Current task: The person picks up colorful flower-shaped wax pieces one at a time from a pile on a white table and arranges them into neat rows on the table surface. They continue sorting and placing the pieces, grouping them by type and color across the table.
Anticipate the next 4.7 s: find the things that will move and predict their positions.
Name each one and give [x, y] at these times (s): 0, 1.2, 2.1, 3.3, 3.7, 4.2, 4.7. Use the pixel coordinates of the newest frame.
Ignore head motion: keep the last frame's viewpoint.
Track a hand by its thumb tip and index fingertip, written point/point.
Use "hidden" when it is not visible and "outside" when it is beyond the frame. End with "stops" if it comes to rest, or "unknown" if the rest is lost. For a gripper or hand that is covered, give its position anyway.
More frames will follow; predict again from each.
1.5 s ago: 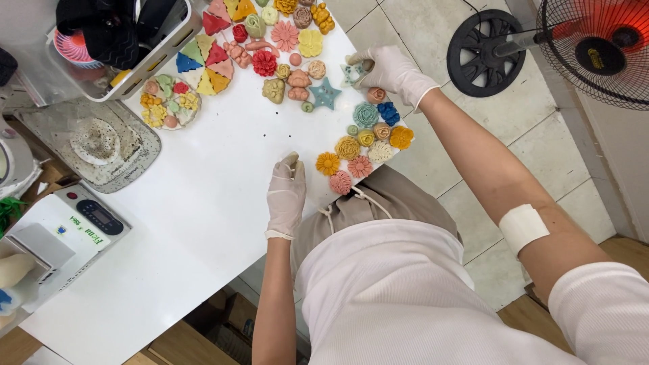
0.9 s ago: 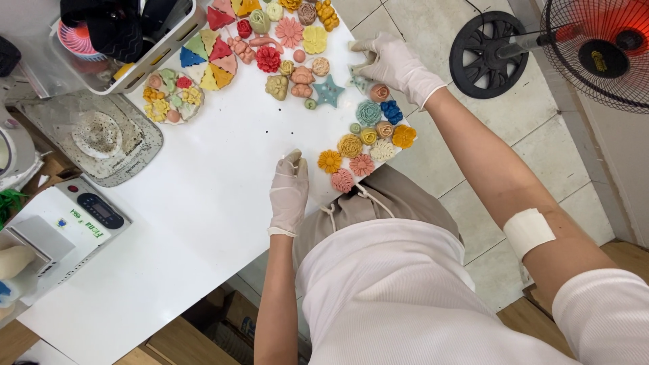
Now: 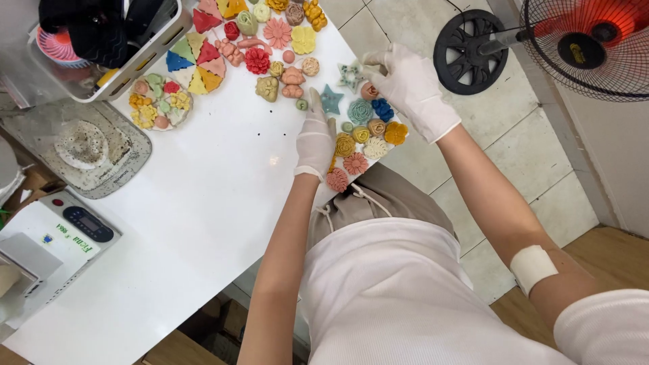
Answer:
small green wax rose: [301, 104] [301, 104] hidden [344, 119] stops
salmon wax bear: [292, 82] [292, 82] [292, 82] [292, 82] [292, 82] [285, 82] [313, 125]
left hand: [332, 119]/[313, 87] [330, 113]/[319, 90] [299, 117]/[303, 97] [338, 130]/[334, 109] [327, 135]/[323, 113] [261, 164]/[248, 150] [296, 154]/[286, 139]
right hand: [362, 74]/[367, 64] [408, 119]/[408, 111] [397, 130]/[396, 121] [404, 140]/[400, 132] [363, 114]/[362, 101] [292, 99]/[300, 67] [324, 134]/[309, 109]

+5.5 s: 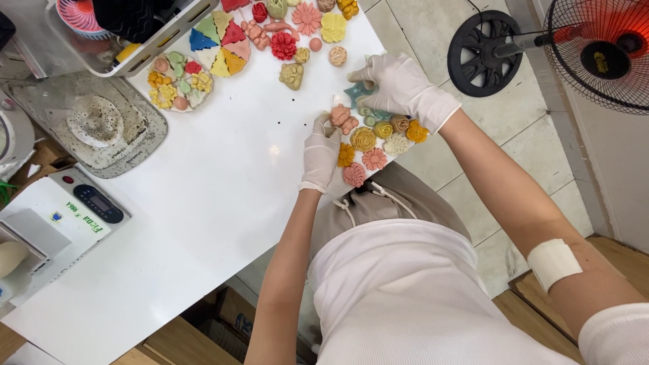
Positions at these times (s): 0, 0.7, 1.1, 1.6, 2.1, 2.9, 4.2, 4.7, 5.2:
beige wax rose ball: [338, 56] [337, 53] [328, 136] [325, 137] [326, 137] [335, 144] stops
small tan wax rose: [301, 55] [301, 55] [301, 55] [301, 55] [297, 54] [319, 129] [328, 132] stops
olive wax figure: [291, 75] [291, 75] [291, 75] [291, 75] [291, 75] [291, 75] [284, 92] [313, 111] [322, 113]
left hand: [339, 130]/[328, 113] [306, 139]/[297, 125] [295, 152]/[289, 141] [314, 149]/[310, 138] [316, 147]/[314, 138] [310, 143]/[308, 127] [319, 180]/[306, 171] [314, 184]/[302, 176] [305, 174]/[294, 163]
right hand: [361, 111]/[352, 79] [333, 64]/[348, 45] [333, 135]/[316, 133] [331, 135]/[310, 126] [305, 55]/[288, 32] [327, 135]/[314, 123] [287, 91]/[281, 89] [326, 115]/[308, 106] [309, 81]/[294, 60]

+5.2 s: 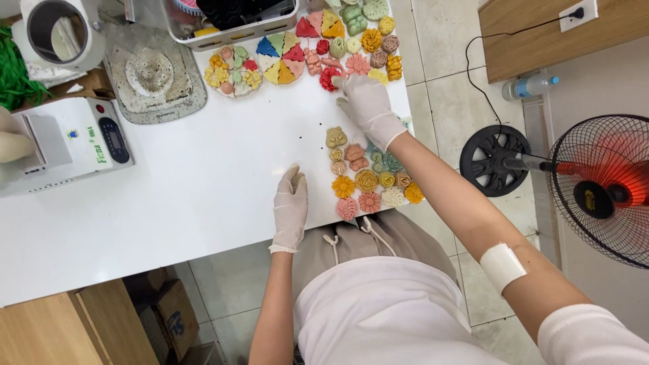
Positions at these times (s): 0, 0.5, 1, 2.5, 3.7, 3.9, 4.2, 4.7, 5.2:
large red wax flower: [330, 79] [334, 91] [338, 105] [363, 130] stops
flat pale yellow wax flower: [378, 77] [378, 77] [378, 77] [381, 77] [382, 119] stops
mustard wax bear: [393, 67] [393, 67] [393, 67] [393, 67] [397, 66] [397, 71] [404, 78] [403, 101] [402, 104]
left hand: [302, 179]/[296, 167] [294, 167]/[291, 153] [300, 162]/[298, 147] [320, 161]/[317, 148] stops
right hand: [337, 105]/[332, 84] [334, 80]/[332, 61] [344, 96]/[340, 88] [377, 90]/[397, 72] [405, 78]/[404, 49] [398, 82]/[411, 62] [399, 88]/[414, 69] [410, 111]/[403, 86] [420, 109]/[400, 90]

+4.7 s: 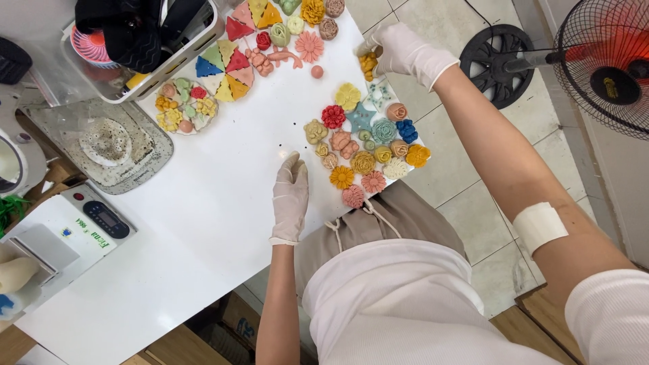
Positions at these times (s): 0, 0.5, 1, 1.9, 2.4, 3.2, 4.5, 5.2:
mustard wax bear: [368, 65] [368, 70] [369, 70] [370, 71] [374, 67] [371, 78] stops
small pink wax ball: [316, 71] [316, 71] [319, 71] [355, 77] [363, 78] [361, 88] stops
brown wax rose ball: [335, 6] [335, 6] [335, 6] [335, 6] [335, 6] [335, 6] [361, 52] [353, 55]
brown wax rose ball: [328, 28] [328, 28] [328, 28] [328, 28] [328, 28] [328, 28] [328, 28] [334, 47]
left hand: [303, 167]/[297, 154] [306, 168]/[299, 155] [306, 168]/[299, 154] [350, 69]/[352, 68] [361, 76]/[362, 77] [260, 133]/[241, 121] [264, 143]/[246, 129] [266, 146]/[247, 131]
right hand: [378, 75]/[361, 51] [388, 68]/[359, 57] [317, 76]/[325, 63] [378, 80]/[362, 55] [376, 76]/[370, 53] [361, 33]/[356, 7] [381, 52]/[367, 42] [336, 55]/[337, 34]

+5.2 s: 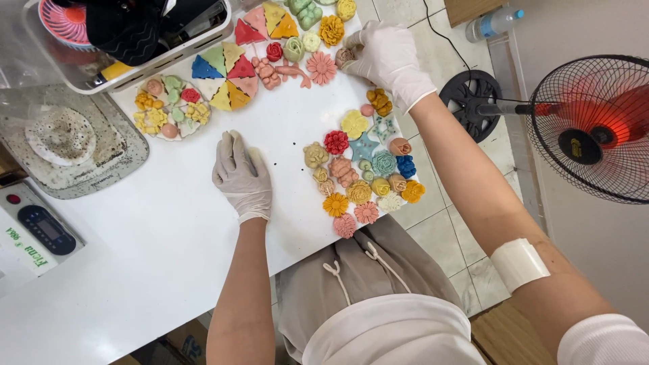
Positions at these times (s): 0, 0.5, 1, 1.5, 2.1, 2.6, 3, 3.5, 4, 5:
brown wax rose ball: [345, 59] [357, 90] [357, 92] hidden hidden hidden hidden [360, 95] stops
pink wax daisy: [320, 68] [320, 68] [320, 68] [319, 67] [332, 106] stops
right hand: [346, 67]/[349, 46] [360, 99]/[359, 77] [361, 98]/[350, 84] [345, 74]/[323, 46] [369, 113]/[335, 93] [303, 83]/[315, 68] [295, 86]/[290, 57] [303, 37]/[301, 19] [304, 56]/[291, 29] [354, 19]/outside

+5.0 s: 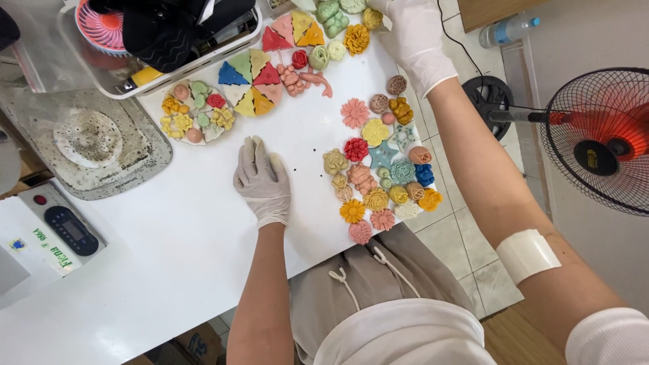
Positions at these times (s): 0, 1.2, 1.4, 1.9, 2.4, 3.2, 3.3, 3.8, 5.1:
yellow wax rose ball: [373, 17] [342, 132] stops
pink wax mermaid tail: [317, 80] [317, 80] [317, 80] [325, 95] [326, 129] stops
pink wax figurine: [291, 80] [291, 80] [291, 80] [291, 80] [291, 80] [291, 80] [291, 80] [292, 83] [313, 115]
right hand: [376, 29]/[371, 3] [342, 137]/[338, 115] [328, 99]/[334, 83] [342, 90]/[335, 80] [336, 121]/[333, 112] [338, 122]/[335, 113] [332, 118]/[325, 107] [293, 84]/[292, 63] [319, 60]/[322, 44]

